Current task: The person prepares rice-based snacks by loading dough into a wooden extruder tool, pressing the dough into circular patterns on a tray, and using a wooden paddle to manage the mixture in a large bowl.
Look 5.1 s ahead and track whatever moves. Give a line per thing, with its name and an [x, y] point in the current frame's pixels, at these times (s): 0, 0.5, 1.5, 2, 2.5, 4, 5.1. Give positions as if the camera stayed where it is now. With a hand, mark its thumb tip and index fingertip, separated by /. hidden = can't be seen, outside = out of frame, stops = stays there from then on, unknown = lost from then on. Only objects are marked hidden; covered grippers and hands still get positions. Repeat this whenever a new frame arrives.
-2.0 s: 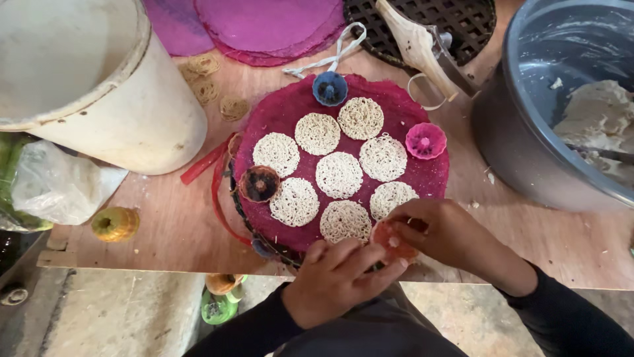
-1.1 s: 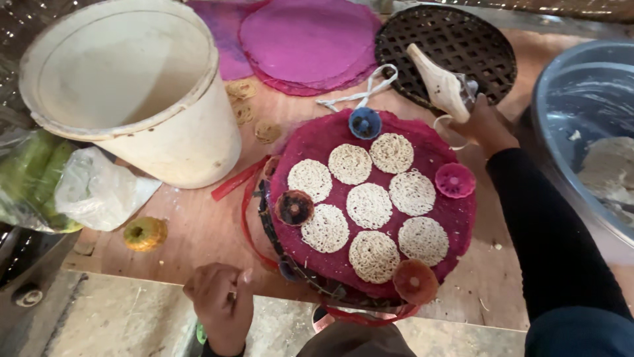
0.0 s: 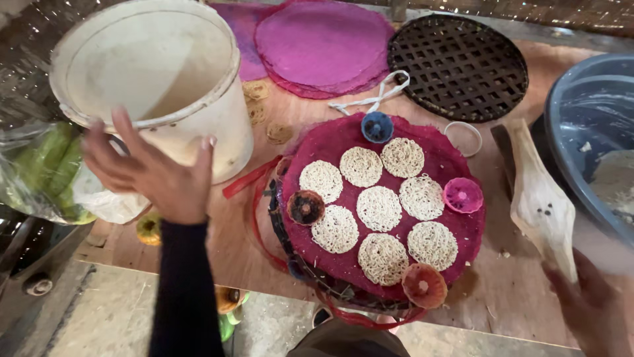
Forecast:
pale wooden press plunger: [542, 206] [558, 317] hidden hidden hidden hidden hidden
white plastic bucket: [158, 89] [143, 85] [200, 86] [206, 98] [207, 98] [159, 65] [159, 65]
bunch of yellow and pink molds: hidden hidden [149, 120] [149, 120] [146, 132] [175, 258] [196, 243]
left hand: [212, 140]/[123, 116] [174, 138]/[144, 126] [230, 171]/[230, 162] [224, 190]/[225, 178] [225, 189]/[224, 182] [139, 153]/[95, 122] [144, 205]/[114, 190]
right hand: [550, 269]/[563, 253] [571, 320]/[592, 305] [233, 111]/[223, 93] [218, 115]/[216, 103] [191, 125]/[189, 115] [201, 254]/[194, 236] [459, 94]/[460, 90]

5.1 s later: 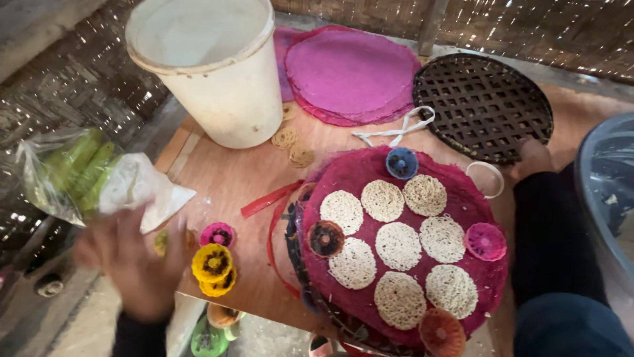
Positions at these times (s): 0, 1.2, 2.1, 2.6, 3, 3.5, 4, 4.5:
white plastic bucket: [213, 64] [215, 46] [226, 78] stops
dark woven bamboo tray: [482, 107] [515, 42] [512, 118] [517, 130] stops
stack of snack trays with straps: [398, 246] [398, 246] [398, 246] [398, 246] [398, 246] [398, 246] [398, 246] [420, 295]
left hand: [180, 225]/[153, 206] [284, 80]/[255, 28] [283, 269]/[264, 249] [265, 261]/[264, 256] [262, 277]/[263, 275] outside outside outside
right hand: [501, 138]/[502, 134] [577, 69]/[567, 63] [540, 137]/[533, 131] [524, 145]/[522, 136] [559, 264]/[553, 246] [486, 153]/[484, 135] [451, 104]/[457, 105] [500, 54]/[495, 45]

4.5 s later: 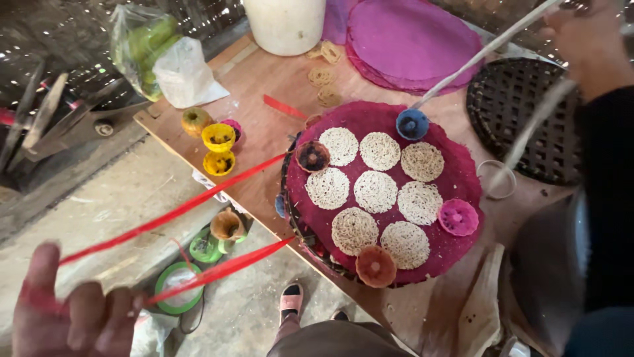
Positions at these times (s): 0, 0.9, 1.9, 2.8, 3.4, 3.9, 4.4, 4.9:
dark woven bamboo tray: [530, 119] [530, 119] [530, 119] [530, 119] [572, 124] [576, 136] [587, 87] [537, 211]
stack of snack trays with straps: [375, 191] [356, 161] [329, 140] [324, 139] stops
round pink mesh sheet: [414, 42] [414, 42] [414, 42] [568, 11] [589, 121] [600, 124] [607, 82] [567, 215]
left hand: [38, 285]/[59, 246] outside outside [295, 57]/[298, 23] [287, 126]/[290, 92] [324, 158]/[327, 130] [477, 191]/[477, 169] [473, 215]/[485, 232]
right hand: [558, 10]/outside [575, 52]/[567, 33] [455, 94]/[463, 101] [609, 61]/[614, 53] [581, 179]/[587, 178] [605, 162]/[612, 161] outside outside

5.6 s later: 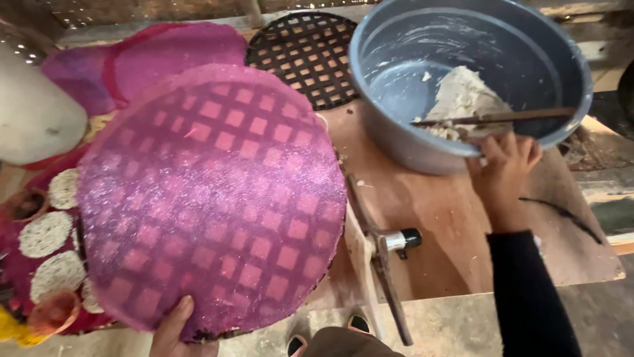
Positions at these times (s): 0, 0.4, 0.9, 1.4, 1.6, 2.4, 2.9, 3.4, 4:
pale wooden press plunger: [361, 248] [361, 248] [487, 251] [416, 257] [321, 315] outside [231, 312] [248, 275] [242, 279]
dark wooden press barrel: [382, 243] [382, 243] [458, 229] [377, 223] [356, 234] [247, 292] [167, 334] [239, 285] [235, 289]
dark woven bamboo tray: [216, 203] [179, 219] [295, 250] [309, 249] stops
round pink mesh sheet: [213, 198] [177, 215] [296, 248] [311, 244] stops
large blue basin: [468, 84] [388, 106] stops
white plastic ring: [311, 127] [311, 127] [311, 127] [311, 127] [311, 127] [320, 120] [276, 195] [210, 309] [210, 309]
left hand: [188, 298]/[186, 271] [161, 323]/[149, 289] [242, 322]/[244, 297] [268, 321]/[212, 286] [282, 326]/[236, 286] outside [232, 338]/[222, 304] [4, 267]/[53, 257] [87, 255]/[105, 280]
right hand: [472, 150]/[478, 144] [363, 310]/[397, 250] [485, 333]/[491, 281] [439, 337]/[433, 269] outside/[354, 292] [314, 164]/[310, 159] [271, 295]/[250, 296] [298, 274]/[307, 290] [264, 273]/[305, 303]

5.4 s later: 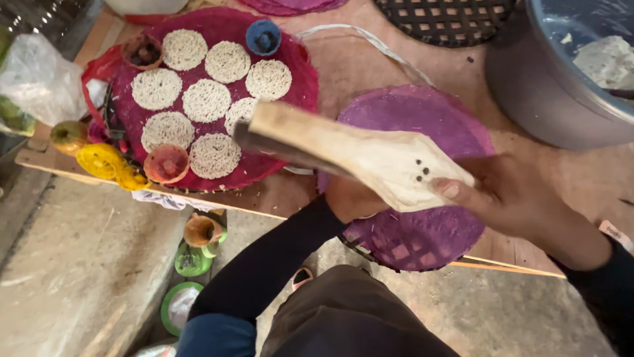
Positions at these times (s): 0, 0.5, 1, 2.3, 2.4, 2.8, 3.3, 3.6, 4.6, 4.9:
pale wooden press plunger: [408, 171] [482, 152] [534, 188] [472, 110] [471, 110] [464, 103] [447, 87] [451, 83] [465, 84] [479, 70]
dark wooden press barrel: [332, 169] [425, 187] [413, 178] [491, 177] [489, 173] [473, 177] [452, 170] [455, 170] [478, 172] [500, 152]
large blue basin: [570, 64] [570, 64] [570, 64] [570, 64] [570, 64] [570, 64] outside outside stops
wooden dough paddle: [620, 94] [620, 94] [620, 94] [620, 94] [620, 94] [620, 94] [620, 94] outside outside outside
left hand: [421, 191]/[424, 143] [400, 194]/[409, 174] [408, 210]/[409, 187] [487, 142]/[462, 119] [486, 140]/[461, 118] [461, 150]/[441, 120] [436, 138]/[411, 105] [421, 132]/[421, 117] [468, 136]/[442, 116] [486, 132]/[457, 100]
right hand: [449, 183]/[457, 184] [470, 95]/[487, 71] [548, 180]/[556, 169] [544, 207]/[546, 182] [548, 206]/[558, 183] outside outside outside outside outside

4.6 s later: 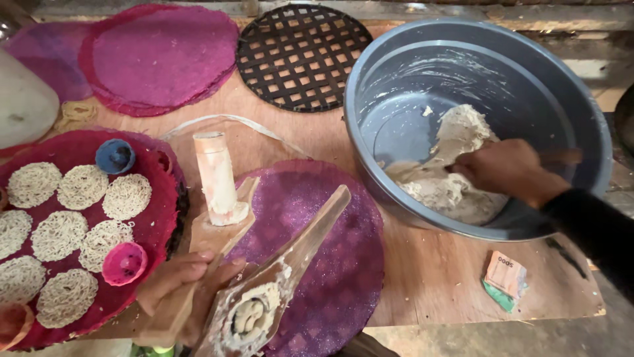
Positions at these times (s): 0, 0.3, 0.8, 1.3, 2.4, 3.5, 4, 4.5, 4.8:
pale wooden press plunger: [223, 223] [219, 217] [217, 154] [197, 184] [225, 164] [174, 207] [301, 276] [329, 276] [292, 305]
dark wooden press barrel: [250, 315] [260, 292] [281, 194] [267, 223] [287, 208] [158, 273] [85, 296] [183, 295] [190, 348]
wooden dough paddle: [475, 165] [470, 165] [473, 139] [315, 243] [323, 243] [390, 243] stops
left hand: [233, 277]/[201, 265] [233, 282]/[209, 247] [261, 168]/[236, 171] [252, 202]/[232, 202] [253, 193]/[274, 176] [209, 272]/[176, 231] [164, 272]/[144, 238] [202, 297]/[189, 274] [212, 347]/[196, 320]
right hand: [454, 173]/[453, 170] [454, 169]/[457, 165] [489, 151]/[481, 137] [340, 232]/[347, 204] [360, 256]/[371, 237] [330, 282]/[323, 268] [327, 252]/[324, 237] [331, 296]/[311, 246] outside/[296, 264]

